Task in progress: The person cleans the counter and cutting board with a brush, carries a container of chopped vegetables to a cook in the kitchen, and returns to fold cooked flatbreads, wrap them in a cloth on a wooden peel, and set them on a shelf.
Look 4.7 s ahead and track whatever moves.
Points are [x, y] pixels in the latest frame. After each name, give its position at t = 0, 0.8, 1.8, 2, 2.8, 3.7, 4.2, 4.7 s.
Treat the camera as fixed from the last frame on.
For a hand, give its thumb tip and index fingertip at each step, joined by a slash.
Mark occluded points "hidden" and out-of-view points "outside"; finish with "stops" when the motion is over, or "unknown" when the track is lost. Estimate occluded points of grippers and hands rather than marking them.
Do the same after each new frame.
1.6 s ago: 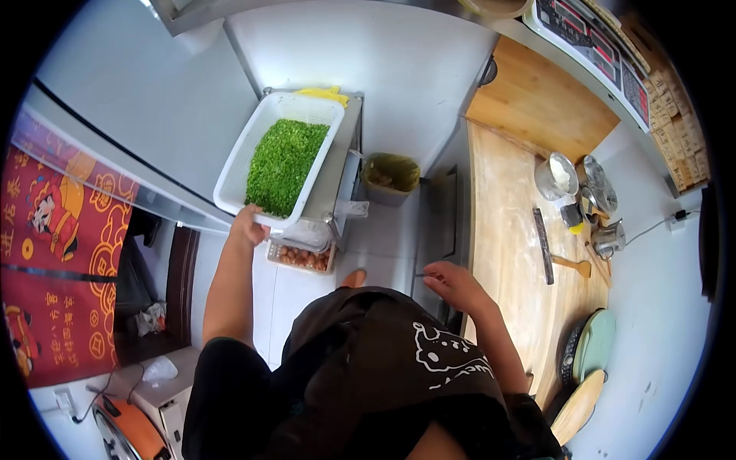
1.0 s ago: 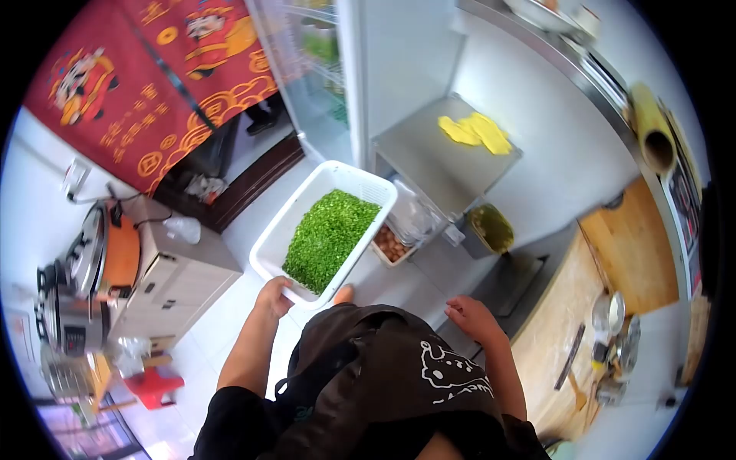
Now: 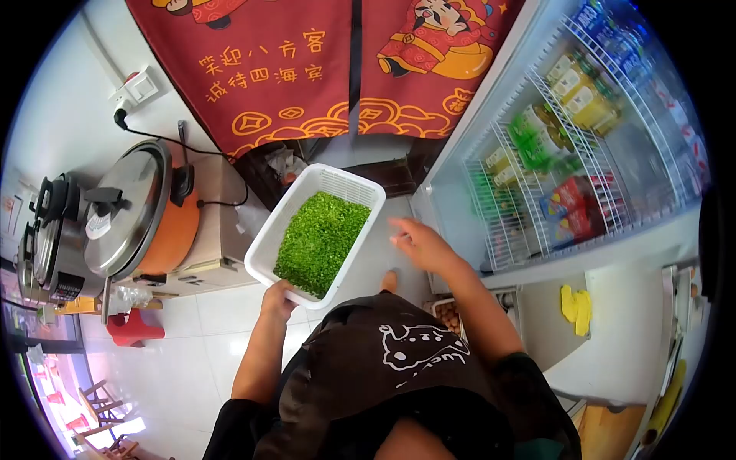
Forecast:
white basket of chopped greens: [315, 236] [349, 93] [361, 57] [357, 77] [352, 65] [359, 54] [389, 15] [389, 15]
red printed curtain panel: [431, 63] [451, 45] hidden hidden hidden hidden hidden outside
left hand: [290, 283]/[290, 277] [319, 140]/[318, 141] [322, 106]/[321, 109] [318, 122]/[318, 125] [316, 109]/[315, 110] [332, 77]/[335, 86] [306, 204]/[300, 215] [303, 213]/[302, 210]
right hand: [395, 243]/[393, 222] [472, 18]/[475, 16] outside outside outside [410, 155]/[412, 158] [413, 174]/[416, 178] [405, 174]/[407, 179]

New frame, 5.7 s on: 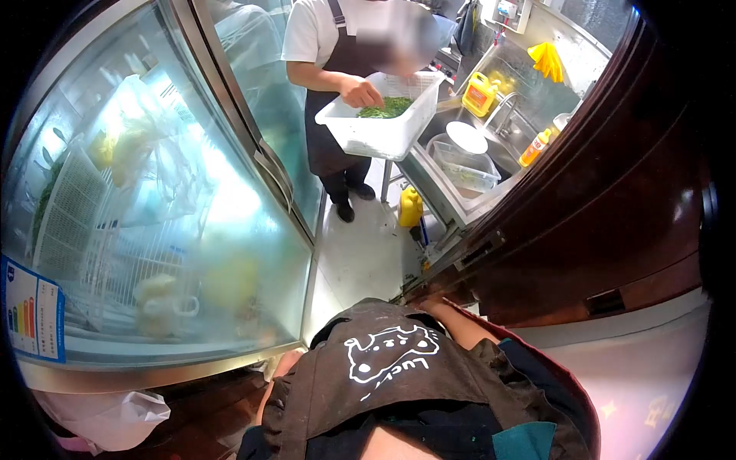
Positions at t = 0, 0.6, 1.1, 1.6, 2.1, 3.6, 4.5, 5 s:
red printed curtain panel: [621, 385] [621, 385] [621, 385] [621, 385] [621, 385] [621, 385] [518, 435] outside
left hand: [305, 355]/[303, 357] [305, 359]/[305, 359] [306, 356]/[305, 356] [309, 368]/[310, 359] [310, 378]/[308, 375] [305, 308]/[300, 298] [367, 393]/[358, 382] [394, 435]/[401, 417]
right hand: [419, 317]/[416, 308] [420, 318]/[417, 307] [425, 318]/[424, 313] [416, 302]/[419, 298] [360, 287]/[362, 281] [284, 221]/[283, 208] outside [509, 387]/[510, 367]

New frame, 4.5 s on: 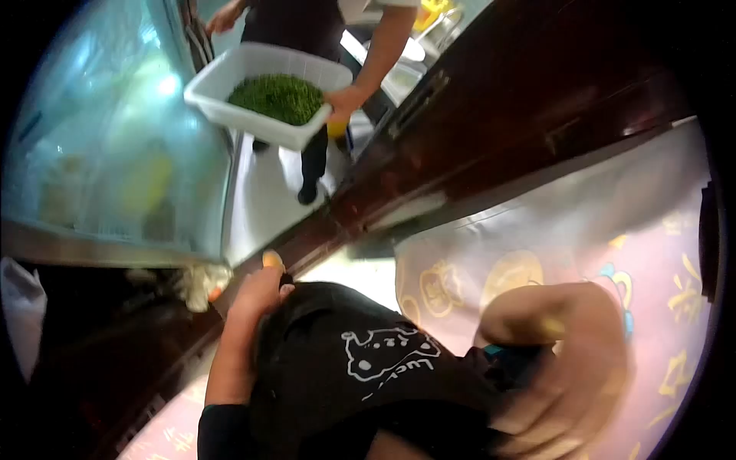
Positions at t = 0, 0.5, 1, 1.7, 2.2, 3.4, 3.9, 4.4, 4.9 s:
red printed curtain panel: [552, 247] [601, 375] [556, 333] [448, 248] stops
dark rolling pin: hidden hidden hidden [531, 448] [531, 448] [531, 448] [531, 447] [525, 459] outside
left hand: [292, 286]/[280, 275] [334, 337]/[338, 311] unknown
right hand: [490, 449]/[434, 409] [498, 199]/[486, 191] unknown

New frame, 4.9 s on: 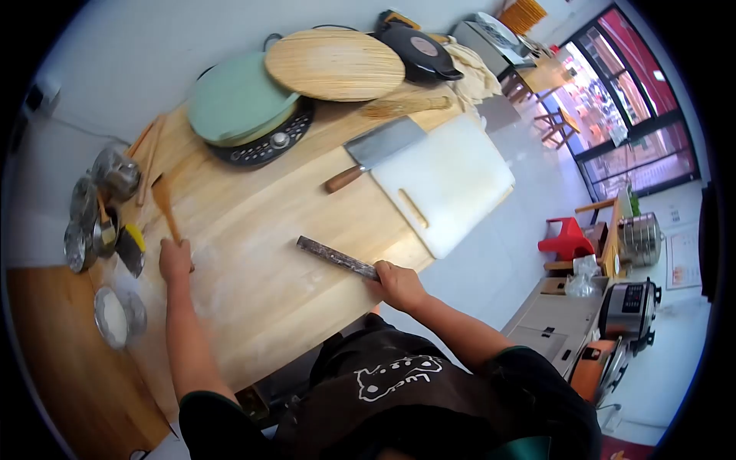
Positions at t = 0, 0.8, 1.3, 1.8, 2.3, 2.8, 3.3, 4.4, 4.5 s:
dark rolling pin: [343, 260] [355, 228] [361, 234] [360, 233] [351, 230] stops
wooden spatula: [169, 216] [420, 145] [410, 147] stops
round wooden tray: [335, 64] [335, 64] [338, 64] [345, 119] [284, 353] [273, 411] outside hidden hidden
left hand: [184, 241]/[175, 246] [424, 169]/[408, 160] [352, 84]/[352, 94] [352, 210]/[353, 201] [331, 412]/[324, 391] [346, 457]/[330, 444] outside unknown
right hand: [371, 282]/[381, 272] [410, 242]/[404, 226] [414, 243]/[407, 223] [409, 259]/[402, 236] [395, 241]/[372, 254] [309, 369]/[297, 367] [325, 397]/[326, 393] [394, 319]/[388, 312] [402, 317]/[395, 307]

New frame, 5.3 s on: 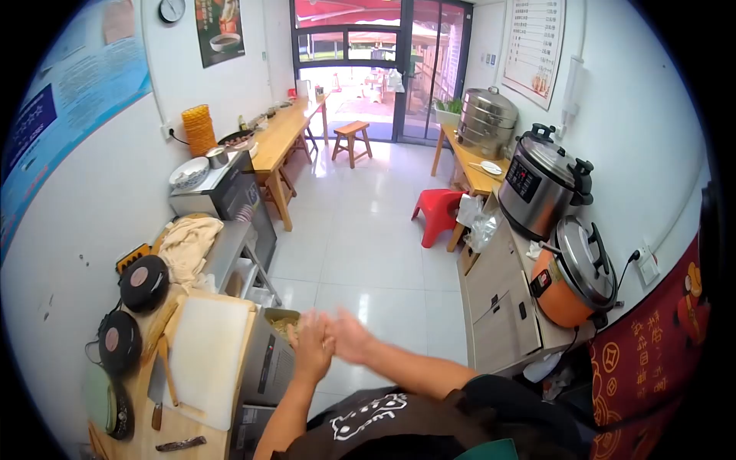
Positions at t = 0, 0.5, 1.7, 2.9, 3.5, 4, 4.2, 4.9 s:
cream cloth: [189, 246] [189, 246] [189, 242] [190, 251] [165, 245] [174, 263] stops
left hand: [332, 340]/[316, 316] [298, 314]/[287, 308] [238, 250]/[234, 259] [184, 231]/[184, 240] [142, 201]/[130, 207] [191, 243]/[188, 248] [192, 248]/[189, 255] [198, 248]/[201, 253]
right hand: [337, 304]/[309, 315] [336, 228]/[327, 241] [210, 210]/[209, 209] [192, 218]/[186, 216] [169, 209]/[170, 212] [184, 239]/[189, 238] [185, 242]/[188, 241] [202, 218]/[204, 224]

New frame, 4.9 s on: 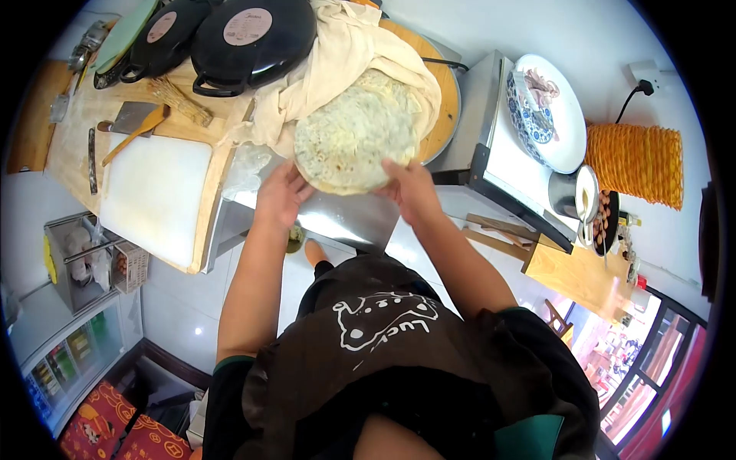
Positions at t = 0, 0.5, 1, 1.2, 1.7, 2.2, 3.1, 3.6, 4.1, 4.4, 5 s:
stack of round flatbreads: [354, 140] [357, 169] [302, 221] [293, 219] [288, 235] hidden hidden hidden hidden hidden [243, 370]
half-round flatbread: [389, 86] [389, 86] [389, 86] [389, 86] [328, 116] [277, 266] hidden hidden hidden hidden outside
half-round flatbread: hidden hidden hidden hidden hidden [339, 121] [356, 106] [356, 89] [232, 244] [222, 285] [224, 377]
left hand: [293, 160]/[301, 155] [308, 176]/[316, 164] [268, 199]/[290, 175] [259, 196]/[281, 174] [258, 214]/[280, 190] unknown
right hand: [387, 157]/[386, 153] [394, 181]/[386, 177] [367, 226]/[371, 245] [385, 128]/[383, 139] [356, 98]/[360, 106] [340, 247]/[340, 256] [381, 90]/[393, 92] [370, 73]/[380, 65] [273, 206]/[291, 174] [288, 247]/[292, 202] [229, 331]/[216, 313]

